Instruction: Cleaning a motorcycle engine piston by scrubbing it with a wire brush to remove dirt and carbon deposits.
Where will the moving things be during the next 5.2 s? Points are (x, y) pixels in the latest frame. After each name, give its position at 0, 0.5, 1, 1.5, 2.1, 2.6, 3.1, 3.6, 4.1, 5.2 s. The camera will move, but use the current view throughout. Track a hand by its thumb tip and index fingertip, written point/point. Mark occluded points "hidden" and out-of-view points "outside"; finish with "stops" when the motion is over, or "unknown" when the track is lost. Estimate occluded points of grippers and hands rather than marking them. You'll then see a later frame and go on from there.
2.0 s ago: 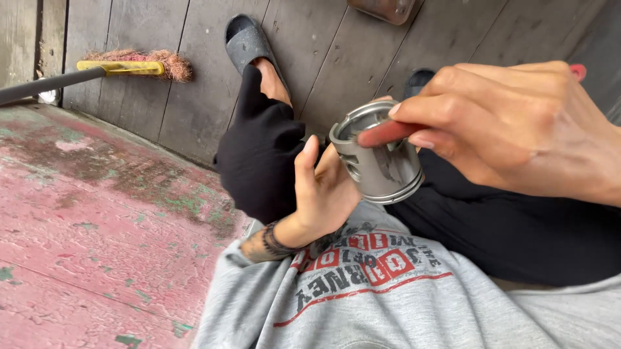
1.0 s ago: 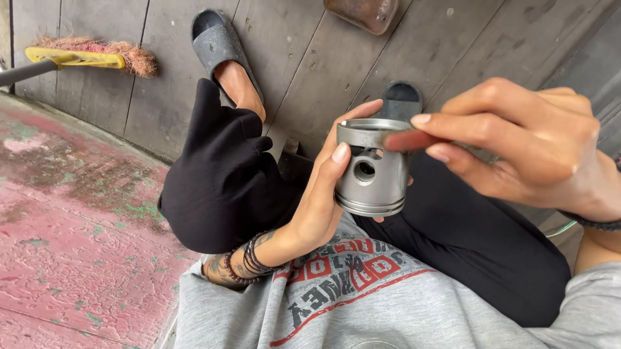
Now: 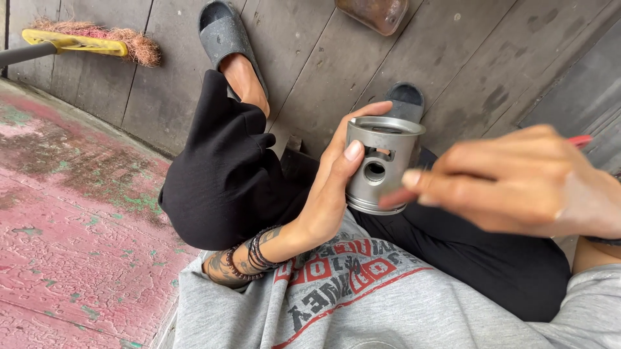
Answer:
silver metal engine piston: (381, 165) (377, 170) (370, 165) (365, 157) (368, 167) (394, 172) (398, 174) (388, 153) (401, 158) (444, 161)
red-handled wire brush: (404, 196) (398, 221) (390, 215) (389, 195) (400, 157) (440, 158) (437, 183) (433, 178) (467, 181) (527, 219)
left hand: (359, 148)/(387, 106) (352, 150)/(387, 109) (346, 140)/(389, 108) (341, 134)/(384, 108) (337, 135)/(381, 109) (368, 147)/(409, 112) (373, 154)/(411, 114) (344, 147)/(376, 93) (352, 151)/(384, 96) outside/(272, 348)
right hand: (436, 186)/(419, 181) (433, 216)/(409, 209) (426, 196)/(403, 201) (413, 190)/(399, 185) (418, 143)/(408, 141) (419, 170)/(452, 137) (419, 199)/(456, 170) (413, 187)/(437, 160) (401, 174)/(419, 98) (445, 200)/(490, 128)

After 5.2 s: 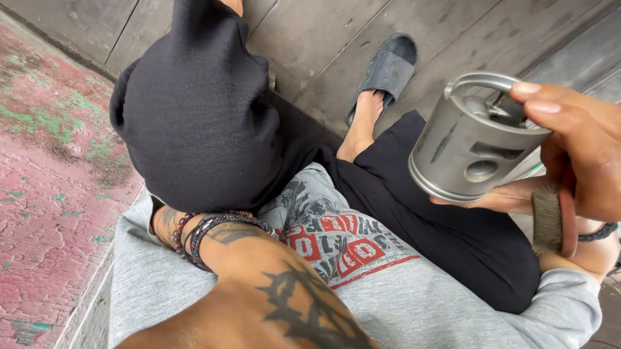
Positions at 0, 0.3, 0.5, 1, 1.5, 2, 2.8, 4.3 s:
silver metal engine piston: (475, 139) (422, 159) (426, 165) (423, 174) (437, 181) (444, 148) (445, 148) (443, 168)
red-handled wire brush: (561, 217) (509, 227) (516, 235) (520, 259) outside (564, 136) (550, 142) (593, 123)
left hand: outside/(247, 334) (222, 348)/(264, 322) (239, 342)/(269, 317) outside/(267, 336) (346, 142)/(429, 104) (438, 112)/(495, 72) (430, 130)/(467, 88) (422, 95)/(502, 100)
right hand: (463, 183)/(548, 107) (423, 185)/(465, 135) (430, 196)/(467, 144) (433, 213)/(465, 159) (425, 252)/(555, 84) (532, 125)/(581, 74) (443, 171)/(556, 120) (510, 176)/outside

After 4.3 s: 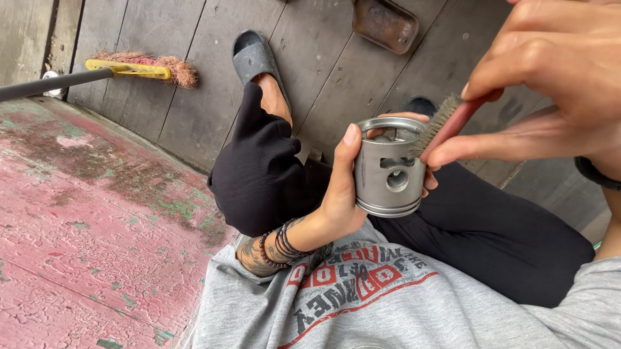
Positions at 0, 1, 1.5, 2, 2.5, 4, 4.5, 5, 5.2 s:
silver metal engine piston: (391, 168) (388, 173) (394, 162) (395, 178) (404, 168) (391, 176) (400, 186) (407, 186) (408, 184)
red-handled wire brush: (456, 116) (411, 202) (420, 168) (427, 198) (414, 160) (410, 216) (419, 211) (434, 197) (445, 193)
left hand: (352, 124)/(425, 117) (354, 136)/(420, 131) (368, 145)/(407, 116) (383, 185)/(407, 140) (362, 129)/(418, 111) (351, 132)/(419, 123) (363, 142)/(430, 132) (375, 139)/(436, 135) (371, 138)/(433, 130)
right hand: (428, 163)/(473, 93) (384, 221)/(420, 187) (381, 178)/(435, 152) (400, 213)/(446, 175) (448, 147)/(437, 147) (446, 208)/(430, 204) (464, 210)/(437, 205) (479, 204)/(451, 183) (459, 208)/(465, 176)

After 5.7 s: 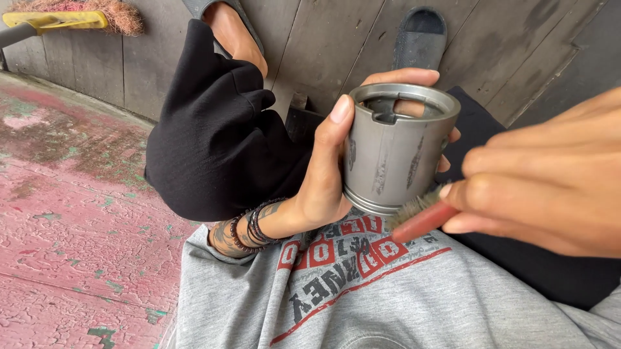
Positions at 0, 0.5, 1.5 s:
silver metal engine piston: (397, 149) (388, 129) (389, 136)
red-handled wire brush: (429, 215) (422, 156) (420, 178)
left hand: (345, 100)/(427, 72) (338, 81)/(414, 57) (342, 87)/(420, 67)
right hand: (451, 221)/(466, 202) (442, 163)/(449, 154) (443, 176)/(455, 159)

